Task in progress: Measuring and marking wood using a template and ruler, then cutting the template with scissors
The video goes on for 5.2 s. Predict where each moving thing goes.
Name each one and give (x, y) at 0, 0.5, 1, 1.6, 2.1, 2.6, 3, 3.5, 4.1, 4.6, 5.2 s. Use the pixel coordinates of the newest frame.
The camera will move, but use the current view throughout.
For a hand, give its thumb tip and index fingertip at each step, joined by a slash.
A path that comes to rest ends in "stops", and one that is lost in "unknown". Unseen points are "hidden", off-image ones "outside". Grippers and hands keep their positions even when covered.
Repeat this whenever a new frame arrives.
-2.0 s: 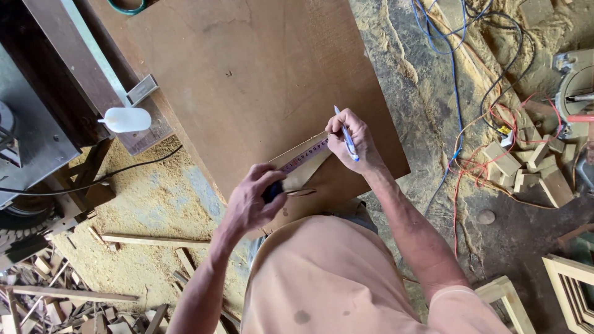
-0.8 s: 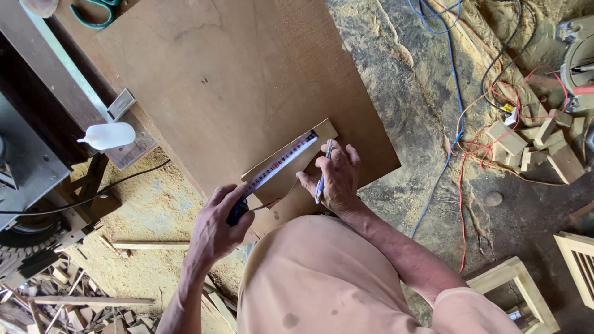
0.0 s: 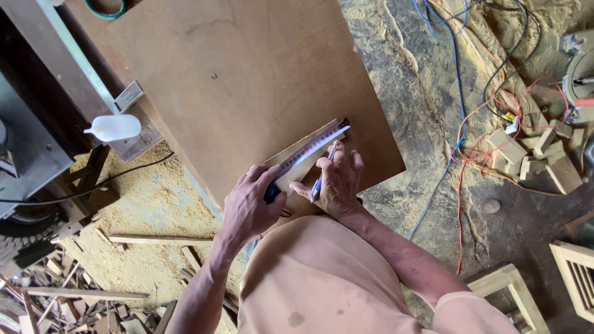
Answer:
blue tape measure: (270, 193) (265, 195) (247, 202) (241, 191) (235, 192) (235, 192) (233, 193) (235, 193) (245, 199) (245, 197) (192, 142)
blue and white pen: (323, 173) (323, 166) (325, 166) (292, 166) (278, 164) (276, 164) (277, 162) (297, 164) (316, 160) (318, 159) (299, 170)
tan cardboard template: (304, 164) (299, 166) (282, 170) (282, 170) (282, 170) (282, 170) (282, 170) (282, 170) (282, 170) (282, 170) (288, 166)
left hand: (285, 197)/(281, 168) (277, 199)/(274, 170) (254, 211)/(252, 184) (255, 211)/(250, 187) (254, 209)/(249, 186) (253, 206)/(248, 186) (249, 203)/(246, 186) (255, 213)/(247, 186) (254, 212)/(250, 183) (253, 212)/(250, 184) (209, 140)/(181, 113)
right hand: (301, 180)/(317, 163) (298, 183)/(316, 153) (294, 184)/(318, 151) (267, 167)/(263, 156) (263, 172)/(260, 172) (261, 171)/(258, 170) (262, 169)/(258, 169) (284, 158)/(275, 152) (300, 160)/(300, 147) (301, 163)/(302, 147) (302, 165)/(283, 162)

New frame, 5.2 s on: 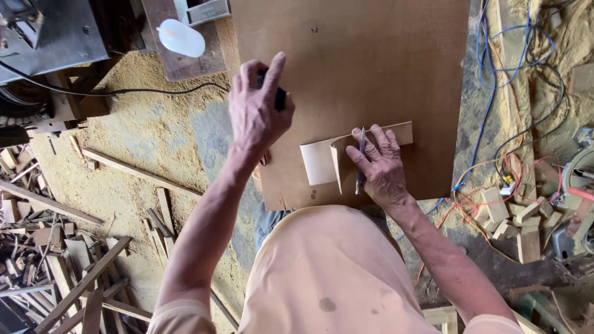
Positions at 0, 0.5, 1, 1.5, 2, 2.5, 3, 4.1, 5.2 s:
blue and white pen: (360, 161) (355, 163) (330, 173) (321, 175) (321, 175) (325, 176) (359, 194) (375, 144) (296, 159)
metal try square: (188, 11) (188, 11) (188, 11) (185, 9) outside (271, 23) (376, 107) (336, 170) (324, 183)
left hand: (286, 96)/(278, 56) (309, 186)/(316, 169) (272, 120)/(277, 114) (201, 21)/(209, 2) (215, 8)/outside outside (370, 102)/(374, 96) (355, 156)/(356, 142) (303, 173)/(300, 172)
right hand: (364, 157)/(347, 146) (338, 169)/(348, 152) (329, 174)/(325, 165) (331, 174)/(316, 170) (328, 170)/(317, 170) (332, 174)/(324, 169) (346, 191)/(348, 191) (358, 145)/(368, 147) (347, 152)/(339, 143)

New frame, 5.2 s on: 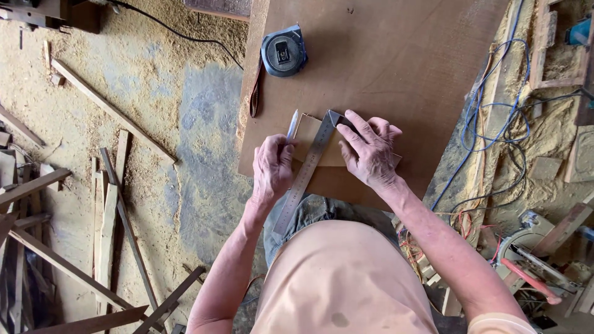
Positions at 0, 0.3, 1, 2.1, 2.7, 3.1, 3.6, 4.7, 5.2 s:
blue and white pen: (291, 128) (290, 127) (289, 126) (280, 151) (279, 172) (289, 144) (282, 157) (282, 192) (268, 172)
metal try square: (313, 156) (308, 153) (305, 149) (302, 151) (303, 147) (303, 147) (303, 147) (305, 139) (286, 118)
left hand: (292, 145)/(290, 143) (291, 143)/(290, 142) (289, 142)/(292, 141) (293, 145)/(300, 132) (296, 164)/(297, 157) (305, 135)/(310, 129) (298, 147)/(304, 141) (286, 188)/(277, 197) (270, 167)/(261, 176)
right hand: (342, 138)/(339, 126) (346, 129)/(331, 125) (342, 128)/(328, 123) (312, 151)/(328, 124) (311, 150)/(328, 126) (312, 150)/(328, 125) (310, 150)/(328, 125) (317, 163)/(335, 142) (317, 170)/(333, 143)

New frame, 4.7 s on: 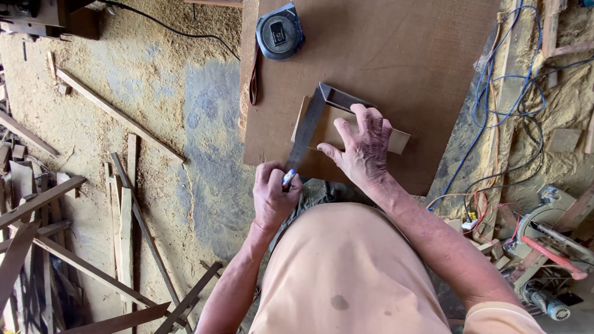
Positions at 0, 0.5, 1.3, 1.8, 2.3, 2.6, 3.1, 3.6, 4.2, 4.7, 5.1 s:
blue and white pen: (289, 179) (272, 160) (296, 138) (302, 135) (312, 144) (308, 145) (303, 146) (312, 150) (304, 150) (298, 148) (303, 150)
metal try square: (307, 123) (287, 103) (290, 98) stops
left hand: (292, 175)/(283, 184) (274, 154)/(266, 164) (300, 135)/(289, 148) (301, 138)/(291, 145) (294, 142)/(292, 147) (292, 147)/(291, 148) (297, 146)/(291, 150) (297, 148)/(296, 152) (295, 144)/(296, 149) (299, 140)/(286, 146) (295, 141)/(290, 147)
right hand: (321, 147)/(338, 124) (322, 154)/(336, 125) (322, 152)/(329, 130) (323, 155)/(326, 129) (323, 146)/(315, 125) (323, 138)/(331, 109) (317, 145)/(327, 110) (317, 141)/(331, 110) (347, 142)/(371, 120) (338, 143)/(347, 124) (339, 143)/(344, 127)

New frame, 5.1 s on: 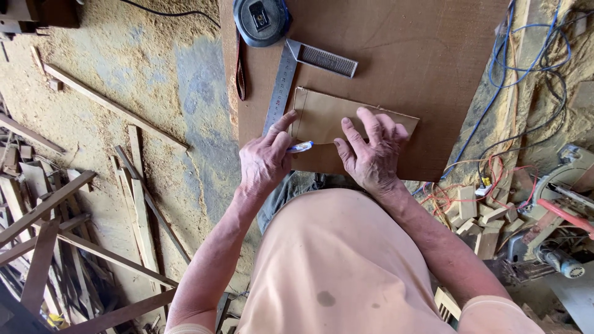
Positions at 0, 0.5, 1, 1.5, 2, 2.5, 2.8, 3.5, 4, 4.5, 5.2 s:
blue and white pen: (300, 148) (294, 148) (255, 126) (311, 107) outside stops
tan cardboard template: (343, 118) (350, 115) (349, 122) (371, 147) (518, 102) outside outside outside outside outside outside
left hand: (290, 141)/(285, 148) (290, 140)/(283, 146) (258, 134)/(256, 137) (308, 129)/(309, 114) (500, 86)/(499, 37) outside/(584, 105) outside outside outside outside outside
right hand: (338, 138)/(343, 121) (316, 140)/(306, 115) (311, 140)/(327, 97) (378, 123)/(381, 117) (564, 101)/(560, 108) outside outside outside outside outside outside

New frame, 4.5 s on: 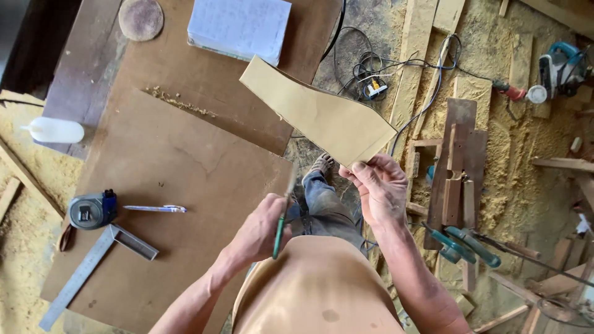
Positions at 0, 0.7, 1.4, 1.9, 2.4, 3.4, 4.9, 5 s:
tan cardboard template: (320, 116) (307, 137) (304, 135) (304, 136) (303, 135) (299, 138) stops
green-handled scissors: (282, 221) (315, 200) (309, 197) (311, 200) (310, 197) (307, 199) stops
left hand: (288, 230)/(287, 210) (304, 229)/(309, 188) (297, 225)/(304, 195) (296, 221)/(302, 201) (299, 219)/(302, 199) (296, 219)/(298, 199) (297, 221)/(292, 209) (298, 219)/(297, 204)
right hand: (357, 166)/(366, 160) (347, 184)/(357, 180) (340, 182)/(350, 179) (339, 181)/(349, 177) (337, 180)/(347, 176) (343, 176)/(343, 174) (349, 169)/(351, 168) (343, 166)/(344, 166)

